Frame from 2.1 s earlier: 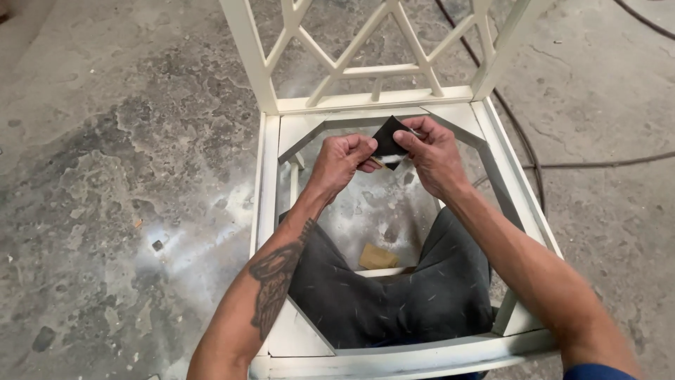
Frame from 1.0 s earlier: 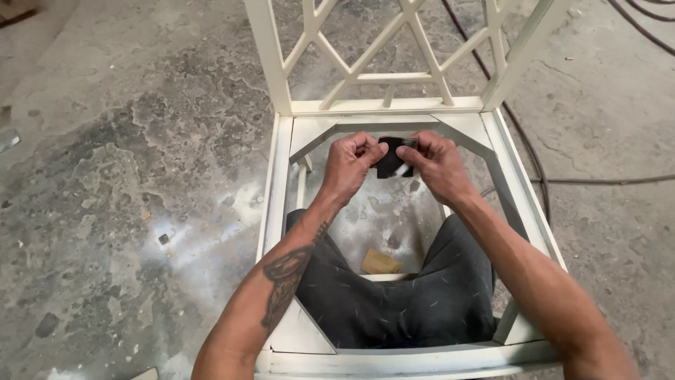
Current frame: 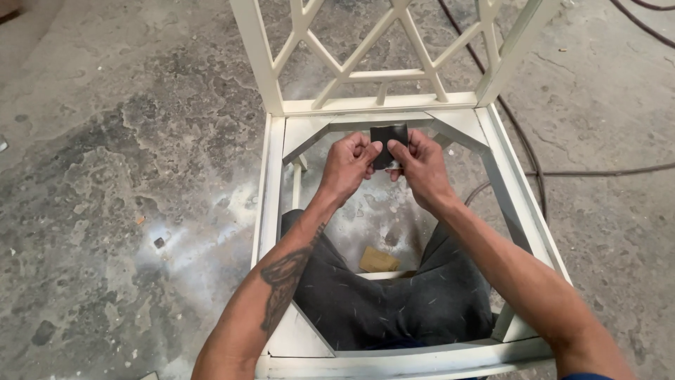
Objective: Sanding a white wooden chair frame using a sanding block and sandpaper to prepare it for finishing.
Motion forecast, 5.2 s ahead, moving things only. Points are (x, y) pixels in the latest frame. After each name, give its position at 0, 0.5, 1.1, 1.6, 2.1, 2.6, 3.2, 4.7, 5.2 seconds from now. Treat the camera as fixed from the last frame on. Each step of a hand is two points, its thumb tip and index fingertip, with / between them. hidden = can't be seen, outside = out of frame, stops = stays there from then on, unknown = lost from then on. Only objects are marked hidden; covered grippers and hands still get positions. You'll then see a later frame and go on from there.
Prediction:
black folded sandpaper: (388, 146) (397, 152) (389, 107) (391, 106) (391, 102) (388, 103) (393, 98) (373, 160) (379, 155)
left hand: (382, 144)/(375, 154) (386, 151)/(383, 160) (359, 141)/(358, 150) (355, 139)/(352, 151) (354, 141)/(354, 153) (361, 143)/(358, 153) (359, 147)/(361, 153) (365, 142)/(371, 135) (351, 139)/(356, 147)
right hand: (389, 140)/(392, 146) (383, 141)/(385, 148) (376, 93)/(388, 116) (379, 96)/(387, 118) (378, 92)/(385, 104) (381, 87)/(398, 113) (381, 83)/(405, 102) (371, 188)/(370, 165) (370, 158)/(368, 155)

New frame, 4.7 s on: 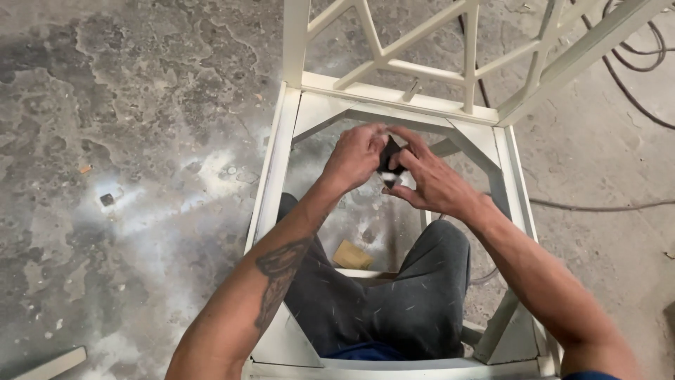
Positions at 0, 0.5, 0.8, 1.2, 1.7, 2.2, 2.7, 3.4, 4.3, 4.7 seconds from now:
black folded sandpaper: (391, 159) (400, 155) (427, 91) (418, 88) (414, 98) (418, 93) (417, 94) (412, 95) (411, 92) (403, 87)
left hand: (387, 138)/(392, 132) (373, 132)/(373, 140) (373, 132)/(372, 137) (368, 134)/(371, 137) (378, 143)/(380, 144) (368, 142)/(369, 149) (369, 139)/(368, 141) (366, 141)/(365, 145) (432, 95)/(405, 107) (420, 88)/(389, 97)
right hand: (385, 189)/(390, 165) (390, 157)/(389, 153) (400, 88)/(424, 97) (406, 86)/(425, 93) (398, 98)/(420, 103) (409, 89)/(411, 95) (406, 93)/(430, 103) (404, 103)/(426, 102) (455, 157)/(452, 153) (450, 164)/(449, 167)

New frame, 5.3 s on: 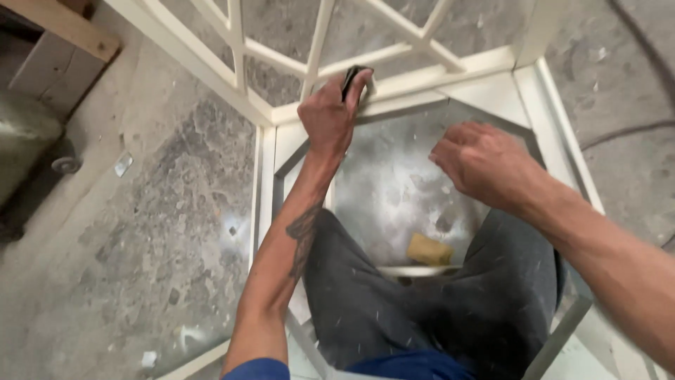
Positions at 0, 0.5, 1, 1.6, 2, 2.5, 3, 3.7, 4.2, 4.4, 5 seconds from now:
black folded sandpaper: (353, 81) (361, 90) (355, 82) (358, 91) (354, 83) (352, 84) (359, 91) (356, 80) (369, 86) (369, 85) (367, 92)
left hand: (367, 76)/(348, 86) (377, 86)/(351, 107) (370, 77)/(352, 89) (374, 86)/(353, 111) (374, 78)/(351, 101) (370, 74)/(351, 96) (378, 89)/(353, 109) (373, 76)/(349, 98) (379, 93)/(356, 95) (379, 92)/(359, 99) (370, 97)/(357, 112)
right hand: (432, 156)/(443, 157) (436, 159)/(452, 165) (436, 154)/(447, 151) (434, 161)/(450, 160) (436, 164)/(451, 164) (434, 165)/(453, 164) (436, 162)/(452, 161) (439, 162)/(457, 160) (438, 165)/(456, 166) (439, 160)/(456, 161) (442, 157)/(454, 159)

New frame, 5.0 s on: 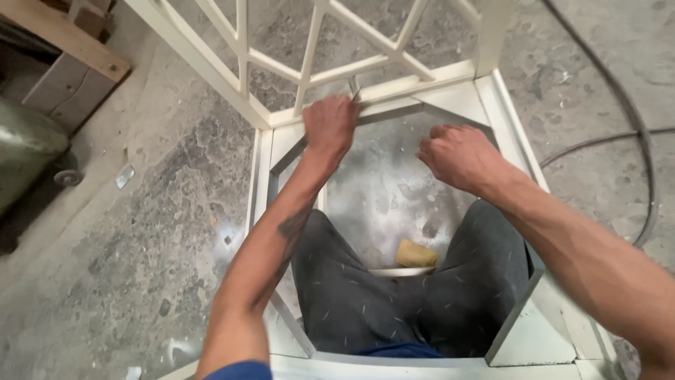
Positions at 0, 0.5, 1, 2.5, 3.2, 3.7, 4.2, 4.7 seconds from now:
black folded sandpaper: (354, 98) (351, 161) (368, 96) (365, 94) (346, 121) (391, 134) (369, 132) (367, 154)
left hand: (358, 102)/(346, 116) (329, 138)/(357, 165) (324, 130)/(319, 146) (325, 126)/(328, 135) (331, 124)/(331, 129) (372, 104)/(360, 76) (365, 130)/(361, 123) (361, 146)/(359, 139)
right hand: (419, 153)/(431, 157) (344, 173)/(349, 148) (372, 101)/(363, 112) (361, 108)/(364, 87) (351, 138)/(352, 122) (393, 143)/(392, 130) (366, 142)/(367, 136) (362, 157)/(370, 132)

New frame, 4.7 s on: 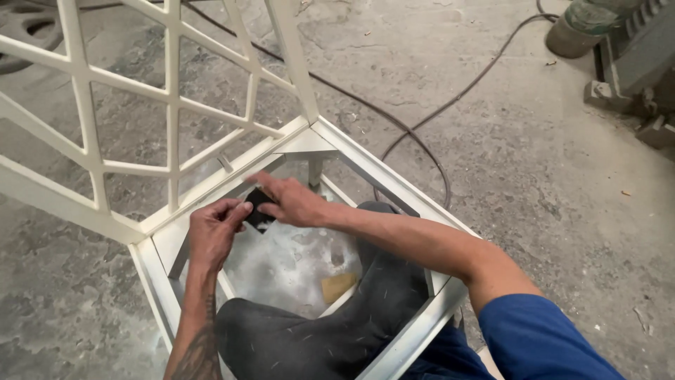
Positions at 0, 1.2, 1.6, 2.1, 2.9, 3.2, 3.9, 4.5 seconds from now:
black folded sandpaper: (258, 209) (220, 173) (223, 170) (217, 170) (220, 168) (223, 169) (219, 168) (282, 219)
left hand: (250, 205)/(245, 201) (223, 183)/(216, 169) (235, 173)/(218, 163) (227, 168)/(216, 163) (231, 163)/(217, 159) (232, 165)/(216, 162) (235, 166)/(217, 160) (244, 176)/(216, 158)
right hand: (257, 213)/(253, 189) (225, 177)/(236, 192) (231, 186)/(242, 187) (219, 182)/(236, 186) (218, 181)/(239, 185) (220, 185)/(243, 184) (215, 186)/(236, 185) (288, 216)/(296, 239)

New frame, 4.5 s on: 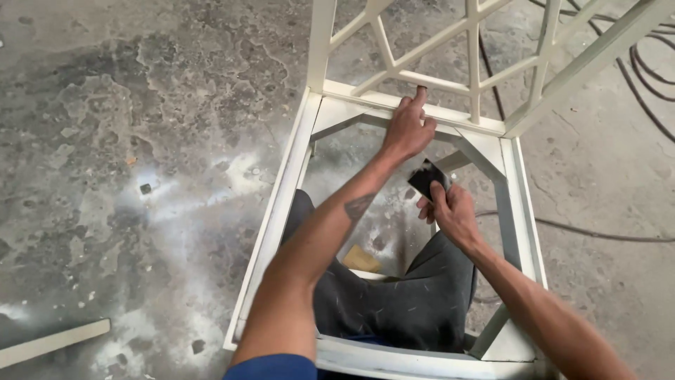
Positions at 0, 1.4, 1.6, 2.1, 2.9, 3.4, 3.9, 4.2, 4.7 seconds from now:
black folded sandpaper: (427, 178) (453, 159) (422, 142) (402, 116) (413, 99) (415, 97) (417, 99) (419, 96) (423, 97)
left hand: (431, 120)/(424, 86) (431, 128)/(424, 106) (437, 140)/(425, 128) (399, 125)/(376, 106) (420, 110)/(421, 99) (416, 109)/(416, 86) (417, 110)/(419, 91) stops
right hand: (435, 182)/(419, 202) (461, 159)/(439, 174) (428, 138)/(412, 149) (414, 129)/(411, 132) (454, 184)/(447, 191) (470, 178)/(463, 177) (469, 181)/(460, 181) (464, 187)/(460, 189) (457, 190)/(450, 189)

